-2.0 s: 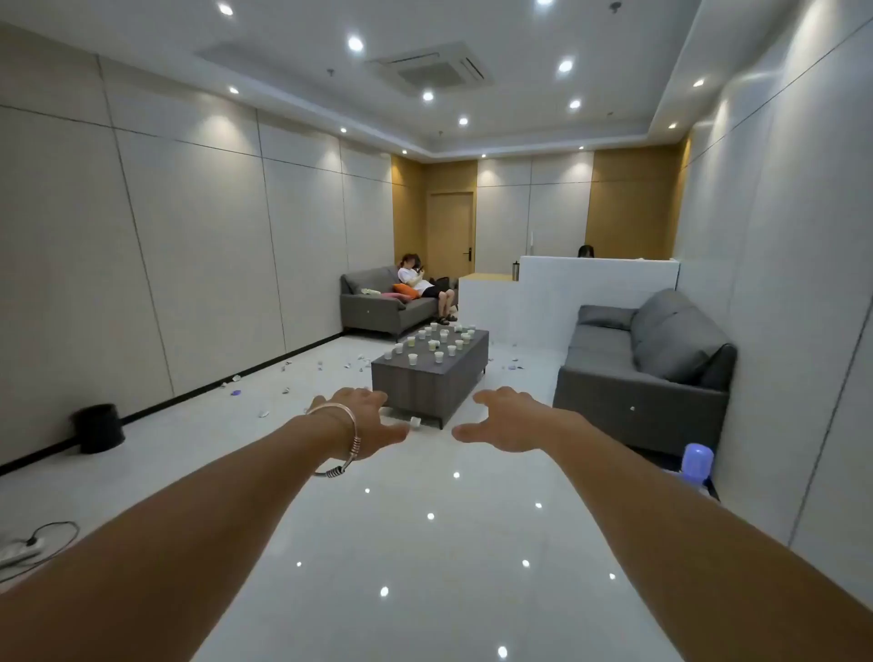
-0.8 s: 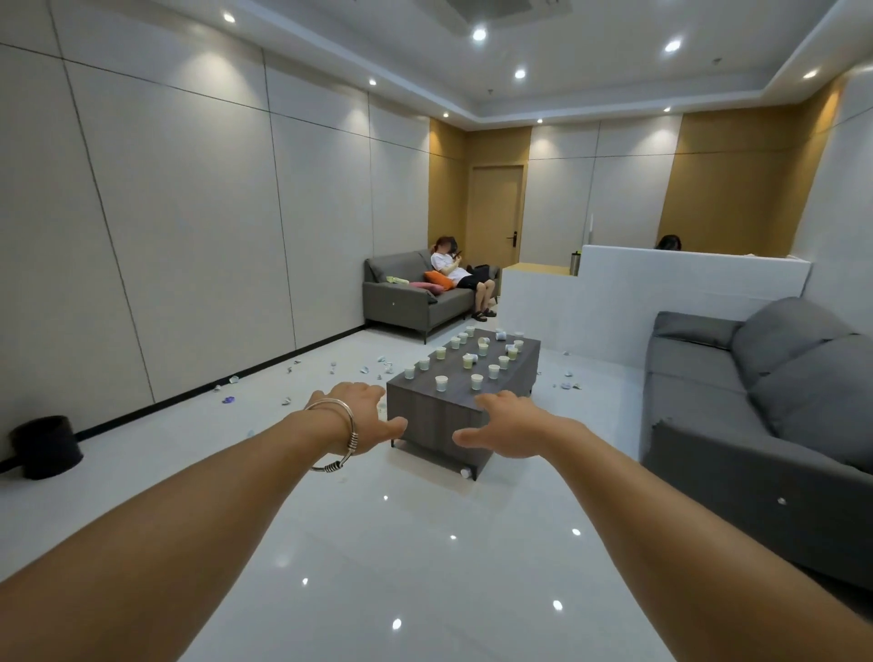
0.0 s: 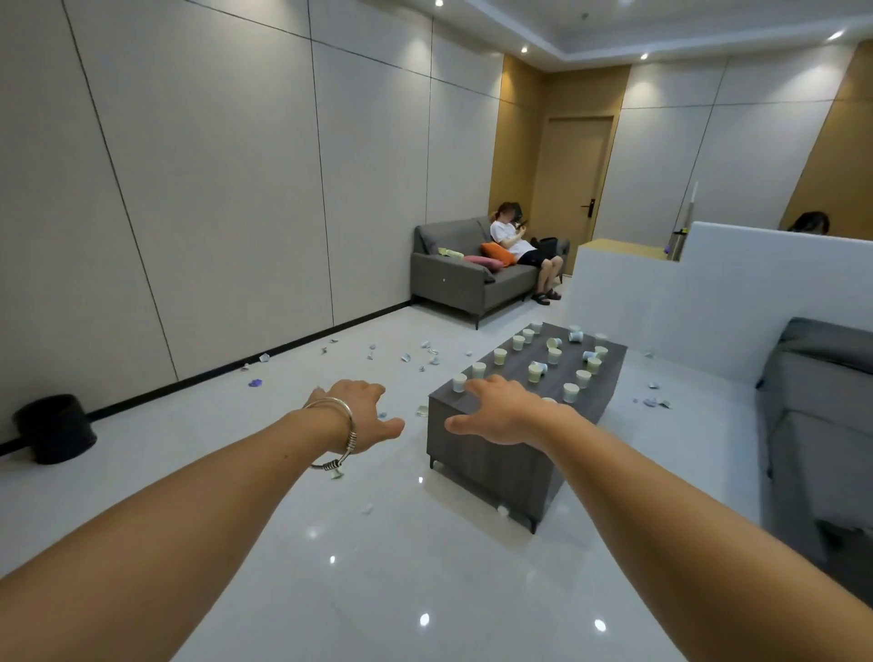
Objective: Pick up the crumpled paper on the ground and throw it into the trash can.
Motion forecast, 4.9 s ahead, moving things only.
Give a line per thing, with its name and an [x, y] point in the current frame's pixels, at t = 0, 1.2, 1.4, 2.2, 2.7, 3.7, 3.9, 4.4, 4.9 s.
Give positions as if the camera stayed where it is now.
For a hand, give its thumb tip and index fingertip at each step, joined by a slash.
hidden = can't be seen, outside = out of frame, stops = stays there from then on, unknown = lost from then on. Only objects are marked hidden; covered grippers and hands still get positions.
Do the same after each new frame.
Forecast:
small white crumpled paper: [367, 509] [367, 509] [367, 509] [367, 509] [367, 509] [304, 489] [305, 499] [286, 450] [213, 371]
crushed green paper cup: [337, 474] [337, 474] [337, 474] [337, 474] [337, 474] [337, 474] [333, 474] [314, 431] [240, 352]
left hand: [401, 419]/[380, 385] [346, 312]/[335, 307] [341, 327]/[332, 324] [355, 411]/[346, 413] [351, 481]/[343, 481] [304, 464]/[305, 465] [306, 475]/[304, 475] [288, 427]/[285, 429] [215, 354]/[210, 355]
right hand: [444, 421]/[463, 382] [360, 315]/[367, 307] [353, 334]/[360, 329] [369, 416]/[372, 415] [367, 503]/[364, 499] [333, 459]/[337, 451] [335, 476]/[329, 464] [315, 428]/[308, 421] [241, 349]/[231, 345]

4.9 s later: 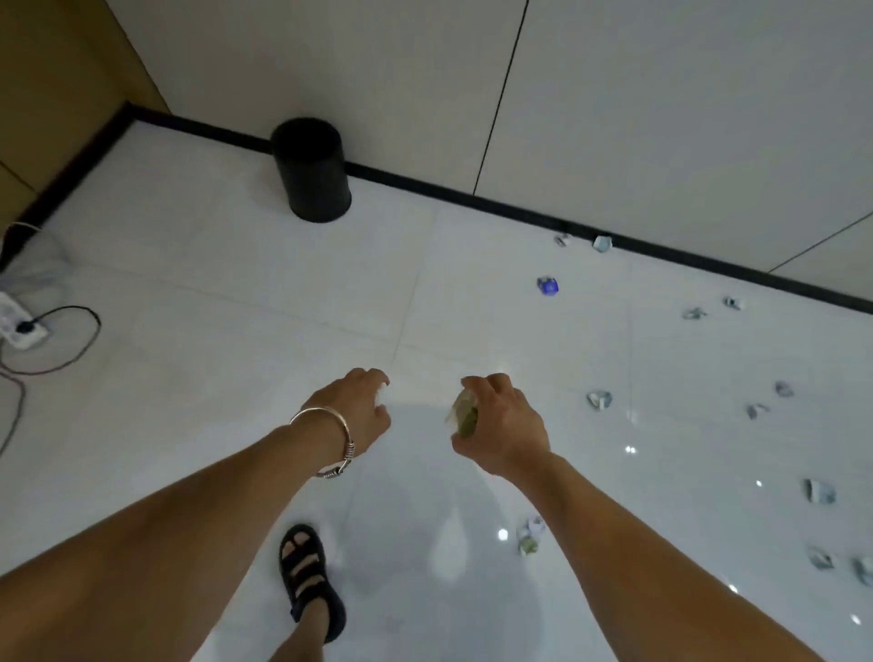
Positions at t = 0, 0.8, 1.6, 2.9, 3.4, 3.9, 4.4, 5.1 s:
small white crumpled paper: [381, 394] [233, 111] [272, 119] hidden hidden hidden hidden hidden
crushed green paper cup: [464, 414] [283, 86] [297, 93] hidden hidden hidden hidden hidden
left hand: [385, 400]/[387, 375] [222, 77]/[224, 74] [265, 83]/[266, 84] [357, 13]/[386, 13] [401, 174]/[452, 181] [510, 292]/[541, 294] [522, 363]/[528, 359] [497, 398]/[501, 395]
right hand: [459, 430]/[463, 376] [268, 104]/[285, 62] [287, 98]/[302, 80] [363, 30]/[407, 36] [370, 260]/[432, 295] [477, 364]/[526, 392] [508, 395]/[537, 411] [480, 414]/[498, 422]

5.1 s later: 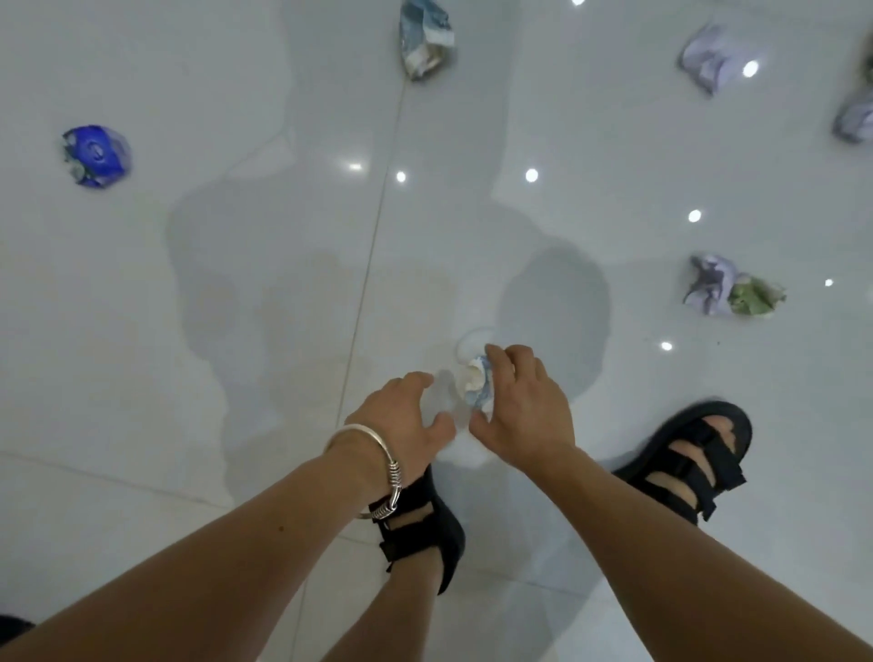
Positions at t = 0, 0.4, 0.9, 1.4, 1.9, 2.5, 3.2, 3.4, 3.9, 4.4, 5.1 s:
crushed blue paper cup: [476, 381] [622, 334] [665, 292] [633, 284] hidden hidden hidden hidden outside outside hidden
crumpled purple paper with green scrap: [730, 288] [730, 288] [730, 288] [722, 282] hidden hidden hidden hidden outside outside hidden
left hand: [450, 408]/[432, 368] [651, 353]/[624, 320] [679, 295]/[659, 275] [646, 283]/[623, 261] unknown
right hand: [479, 416]/[492, 359] [616, 408]/[661, 290] [752, 274]/[814, 233] [731, 285]/[733, 280] unknown

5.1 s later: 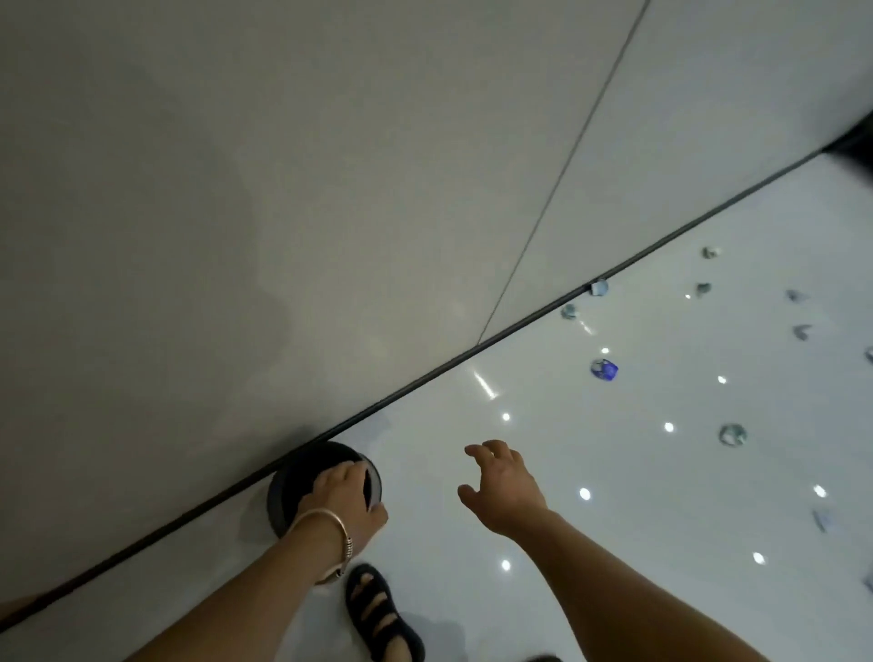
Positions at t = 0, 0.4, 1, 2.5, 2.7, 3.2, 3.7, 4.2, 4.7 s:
large crumpled purple paper: outside outside outside outside outside outside outside [860, 572] outside
left hand: [384, 497]/[360, 456] [758, 553]/[722, 478] outside outside outside outside outside outside/[872, 570] outside
right hand: [461, 482]/[469, 441] [820, 605]/[826, 559] outside outside outside outside outside outside outside

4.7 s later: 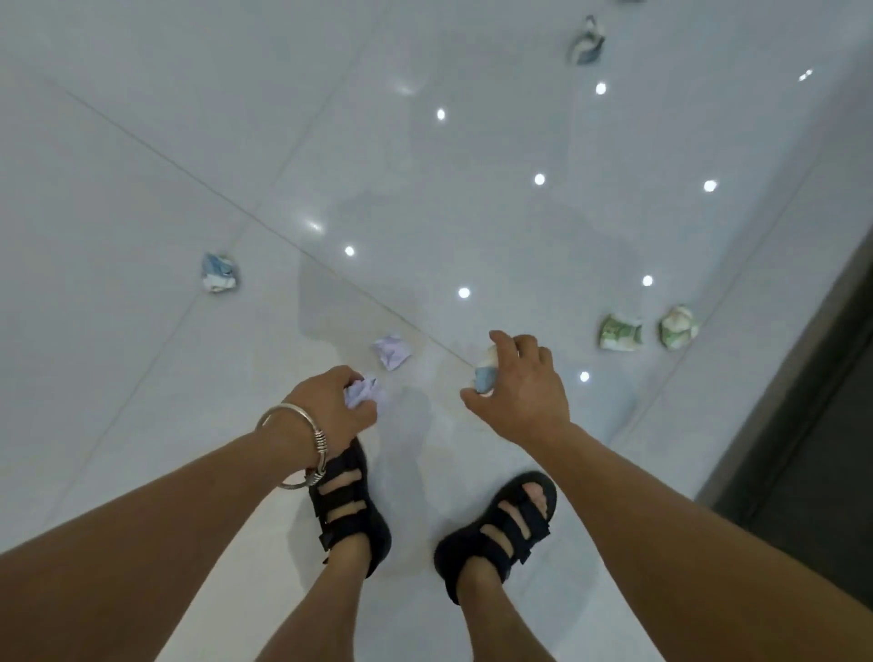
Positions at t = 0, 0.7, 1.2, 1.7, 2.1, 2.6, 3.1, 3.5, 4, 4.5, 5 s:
large crumpled purple paper: [362, 393] hidden hidden hidden hidden hidden hidden outside outside hidden hidden
crumpled blue and white paper cup: [486, 373] hidden hidden hidden hidden hidden hidden outside hidden hidden hidden

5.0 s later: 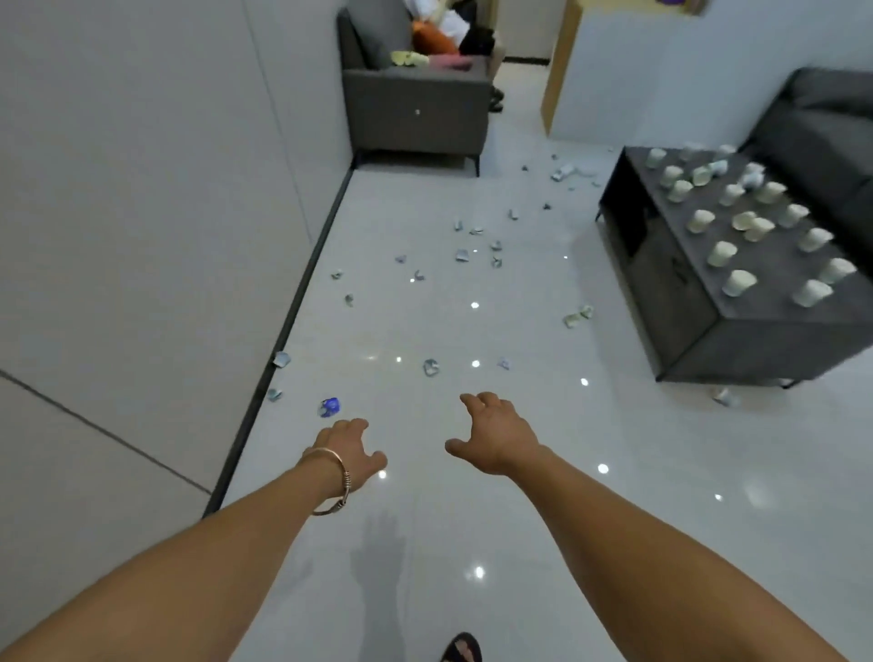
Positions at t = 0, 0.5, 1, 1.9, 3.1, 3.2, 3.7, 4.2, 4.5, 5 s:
crumpled green and white paper cup: [587, 313] [587, 313] [587, 313] [587, 313] [587, 314] [588, 315] [575, 295] [557, 338] [549, 325] [543, 325]
flattened green paper cup: [572, 321] [572, 321] [572, 321] [572, 321] [572, 321] [572, 321] [572, 321] [572, 327] [563, 317] [542, 275]
left hand: [383, 453]/[362, 419] [533, 338]/[515, 316] [597, 259]/[582, 247] [623, 212]/[602, 213] [577, 314]/[565, 317] [577, 314]/[566, 318] [575, 290]/[573, 291] [555, 336]/[552, 338] [544, 323]/[544, 325] [544, 322]/[546, 324]
right hand: [447, 440]/[466, 391] [584, 344]/[607, 315] [640, 283]/[656, 264] [664, 220]/[666, 212] [588, 319]/[588, 309] [589, 319]/[589, 311] [579, 302]/[571, 293] [579, 329]/[569, 321] [571, 322]/[558, 313] [552, 274]/[530, 274]

